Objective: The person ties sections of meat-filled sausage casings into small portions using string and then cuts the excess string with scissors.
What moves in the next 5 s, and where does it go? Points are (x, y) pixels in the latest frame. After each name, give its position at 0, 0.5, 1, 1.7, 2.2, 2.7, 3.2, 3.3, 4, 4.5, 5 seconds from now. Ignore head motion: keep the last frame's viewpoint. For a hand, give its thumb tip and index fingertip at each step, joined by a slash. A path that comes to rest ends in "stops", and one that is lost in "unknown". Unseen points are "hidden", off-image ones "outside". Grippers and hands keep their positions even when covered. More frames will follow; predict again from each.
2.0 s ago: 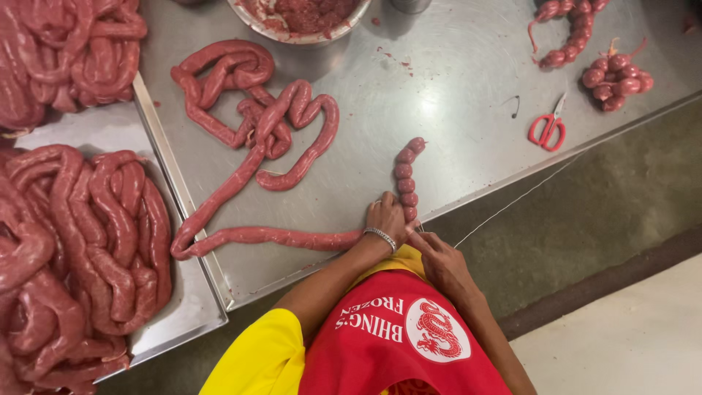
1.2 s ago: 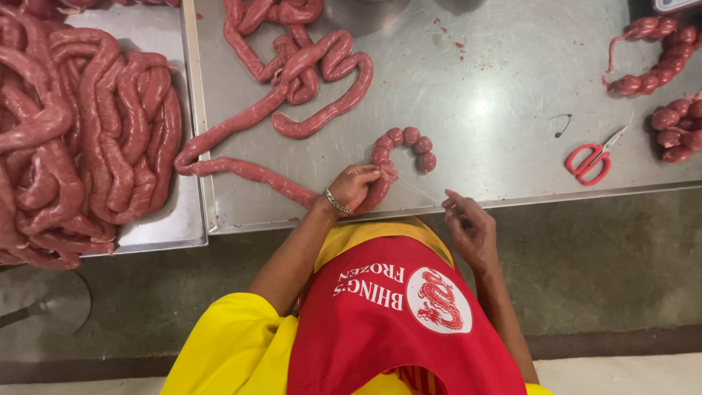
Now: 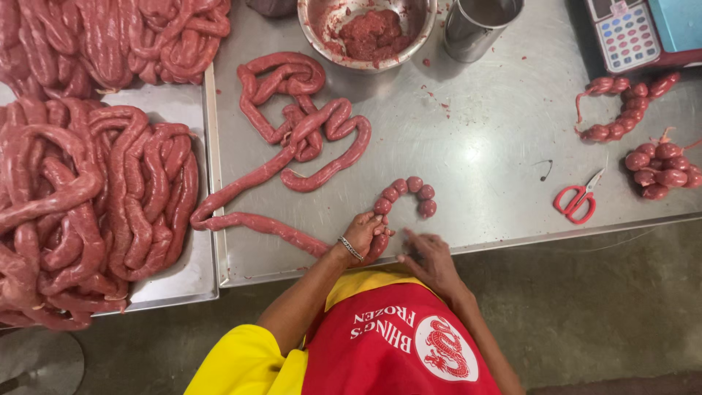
long meat-filled sausage casing: (259, 177) (263, 178) (266, 177) (264, 181) (264, 178) (263, 185) (269, 183) (266, 184) (252, 196) (213, 194) (219, 190)
chain of tied sausage links: (408, 184) (407, 190) (411, 194) (403, 196) (399, 193) (402, 184) (403, 191) (402, 190) (389, 202) (354, 186) (450, 176)
white string: (399, 235) (463, 274) (466, 282) hidden hidden (401, 248) (448, 277) (513, 291) (465, 298) hidden hidden
left hand: (381, 217)/(385, 223) (378, 215)/(381, 222) (377, 216)/(378, 222) (374, 220)/(383, 232) (369, 218)/(384, 234) (384, 219)/(389, 224) (376, 225)/(380, 233) (376, 225)/(380, 232) (334, 290)/(328, 245) (334, 268)/(314, 262) (320, 265)/(299, 238)
right hand: (406, 256)/(413, 229) (509, 276)/(496, 278) (496, 294)/(495, 302) (435, 232)/(449, 203) (414, 221)/(405, 176) (422, 283)/(420, 259) (510, 291)/(500, 290) (482, 322)/(480, 321) (543, 307)/(556, 311) (359, 203)/(362, 178) (383, 239)/(389, 213)

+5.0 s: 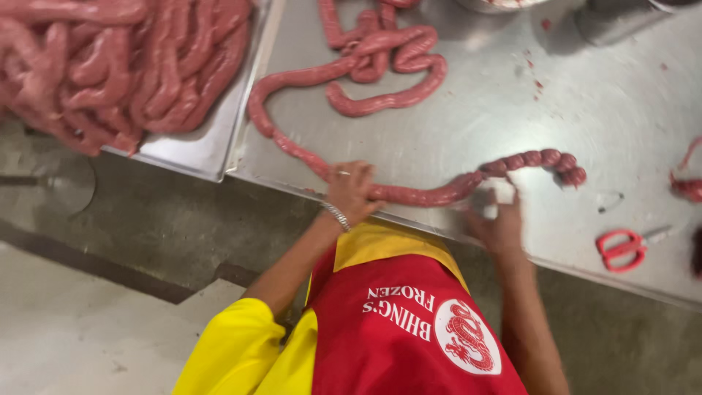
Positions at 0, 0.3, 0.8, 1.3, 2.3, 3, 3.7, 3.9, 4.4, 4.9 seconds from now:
long meat-filled sausage casing: (302, 78) (320, 76) (351, 97) (363, 92) (355, 76) (371, 59) (357, 70) (350, 71) (357, 74) (369, 65)
white string: hidden hidden hidden hidden hidden (593, 306) (498, 197) (563, 277) (554, 310) (470, 193)
left hand: (382, 206)/(371, 169) (366, 208)/(358, 196) (370, 215)/(351, 197) (422, 227)/(422, 186) (487, 196)/(488, 170) (500, 159)/(482, 178) (489, 170)/(475, 187) (486, 169)/(474, 188) (473, 164)/(471, 177) (466, 174)/(469, 174)
right hand: (462, 208)/(481, 183) (425, 201)/(431, 184) (458, 219)/(478, 212) (449, 215)/(466, 213) (521, 214)/(531, 200) (661, 348)/(657, 341) (500, 222)/(515, 189) (542, 294)/(541, 282) (495, 338)/(489, 333) (565, 209)/(601, 195)

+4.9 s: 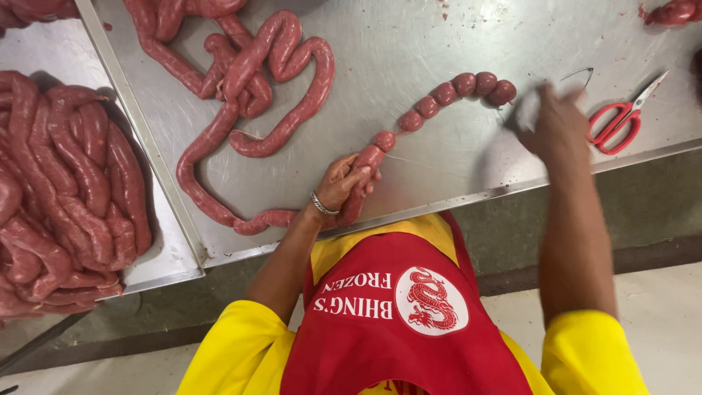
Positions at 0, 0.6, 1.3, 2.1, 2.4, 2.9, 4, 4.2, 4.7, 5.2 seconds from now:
long meat-filled sausage casing: (208, 140) (217, 143) (218, 150) (212, 139) (213, 140) (216, 138) (225, 135) (224, 125) (213, 145) (212, 138)
chain of tied sausage links: (444, 94) (444, 99) (426, 117) (407, 113) (405, 114) (409, 119) (421, 120) (420, 115) (403, 118) (400, 124)
white string: (408, 161) (517, 227) (501, 233) (428, 202) (400, 190) (512, 222) (401, 187) (462, 226) (419, 212) (360, 192)
left hand: (369, 172)/(377, 163) (377, 157)/(380, 179) (338, 159)/(365, 159) (355, 160)/(361, 180) (348, 163)/(354, 176) (339, 186)/(345, 158) (354, 166)/(362, 180) (346, 159)/(350, 176) (346, 194)/(337, 180) (334, 172)/(339, 195)
right hand: (509, 130)/(545, 92) (496, 259)/(496, 256) (553, 257)/(547, 255) (480, 225)/(476, 209) (503, 290)/(494, 276) (577, 232)/(563, 224) (529, 269)/(527, 262) (508, 281)/(504, 268) (563, 149)/(575, 125) (385, 216)/(372, 178)

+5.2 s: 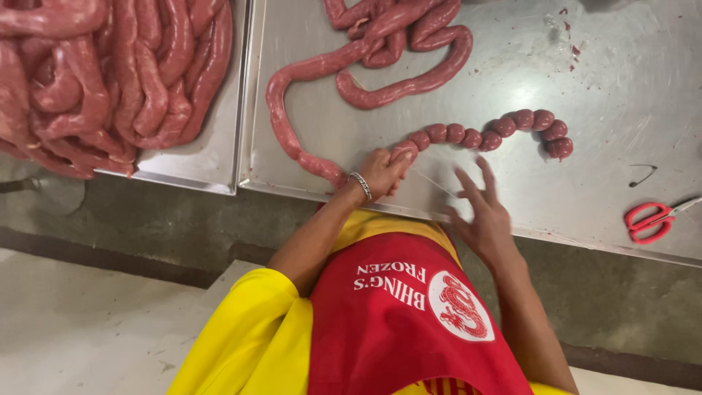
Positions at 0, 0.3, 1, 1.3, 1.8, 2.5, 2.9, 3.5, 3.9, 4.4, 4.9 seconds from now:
long meat-filled sausage casing: (313, 68) (301, 72) (319, 59) (313, 71) (314, 71) (330, 68) (316, 69) stops
chain of tied sausage links: (489, 139) (482, 133) (489, 128) (480, 132) (475, 132) (480, 134) (466, 132) (470, 129) (468, 127) stops
white string: (433, 183) (537, 266) (510, 254) (483, 234) (429, 195) (409, 200) (416, 198) (434, 194) (448, 226) (530, 244) (522, 247)
left hand: (412, 155)/(401, 178) (411, 159)/(404, 181) (405, 160)/(406, 153) (403, 168)/(393, 174) (402, 161)/(393, 184) (385, 146)/(378, 153) (398, 174)/(399, 185) (388, 164)/(387, 174) (383, 154)/(378, 162) (400, 177)/(403, 183) (395, 180)/(401, 185)
right hand: (446, 214)/(454, 175) (516, 282)/(516, 267) (549, 281)/(542, 278) (528, 160)/(560, 127) (481, 240)/(474, 225) (491, 293)/(486, 298) (573, 211)/(604, 181) (491, 229)/(490, 216) (531, 311)/(520, 307) (605, 247)/(597, 237) (416, 175)/(404, 135)

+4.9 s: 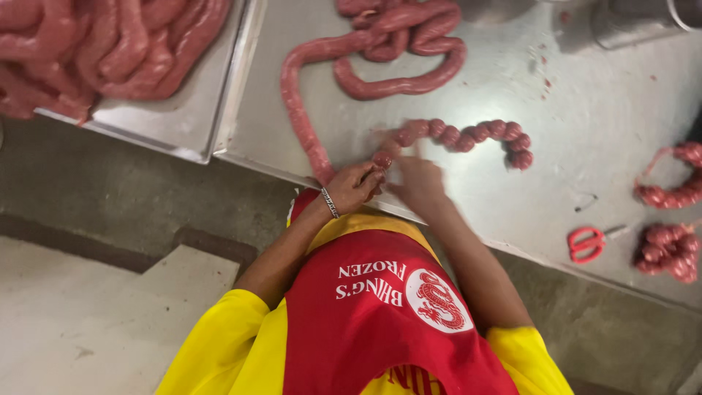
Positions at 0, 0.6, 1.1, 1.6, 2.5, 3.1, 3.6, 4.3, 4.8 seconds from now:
long meat-filled sausage casing: (318, 50) (306, 45) (335, 48) (342, 57) (329, 59) (336, 47) (339, 54) (357, 50) (361, 37)
chain of tied sausage links: (452, 137) (449, 123) (468, 132) (466, 138) (469, 141) (470, 140) (467, 149) (487, 172) (660, 229)
white string: (485, 257) (482, 257) (447, 271) (418, 198) (405, 193) (406, 202) (406, 210) (399, 206) (395, 204)
red-handled scissors: (593, 240) (593, 240) (593, 240) (605, 237) (443, 228) (403, 204) (541, 231) (551, 233) (551, 233)
left hand: (378, 177)/(382, 183) (398, 166)/(402, 163) (398, 165)/(402, 166) (392, 163)/(400, 159) (380, 170)/(384, 177) (376, 176)/(384, 180) (386, 183)/(391, 191) (393, 176)/(394, 182) (399, 160)/(397, 165)
right hand: (400, 175)/(395, 133) (558, 316)/(545, 300) (478, 313)/(473, 315) (581, 242)/(583, 256) (442, 254)/(426, 241) (398, 221)/(394, 222) (526, 233)/(531, 244) (492, 174)/(489, 176) (689, 228)/(671, 216)

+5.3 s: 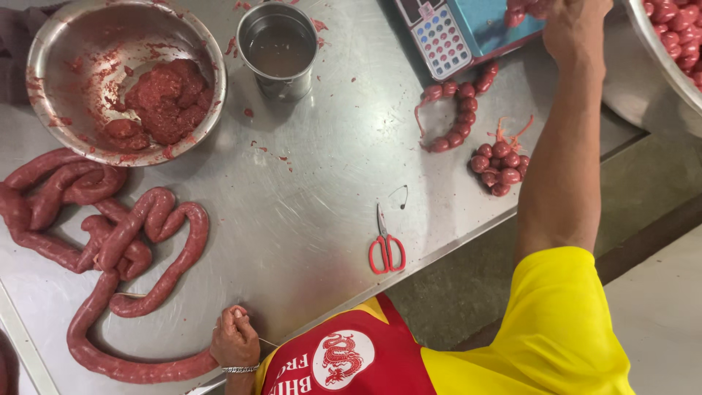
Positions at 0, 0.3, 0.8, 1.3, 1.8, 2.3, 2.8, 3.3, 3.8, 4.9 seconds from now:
long meat-filled sausage casing: (99, 298) (100, 291) (99, 289) (95, 292) (86, 296) (83, 301) (90, 315) (114, 316) (127, 304) (135, 296)
chain of tied sausage links: (471, 76) (513, 15) (477, 23) (446, 42) (438, 50) (441, 139) hidden hidden hidden hidden
white string: (270, 343) (268, 334) (265, 330) (263, 334) (261, 332) (261, 336) (263, 331) (272, 326) (372, 296) (294, 314)
left hand: (238, 310)/(243, 311) (239, 303)/(243, 303) (232, 297)/(236, 299) (230, 299)/(235, 302) (224, 298)/(231, 301) (222, 300)/(226, 301) (226, 305)/(233, 304) (238, 333)/(250, 330) (269, 301)/(280, 305) (286, 310)/(293, 294)

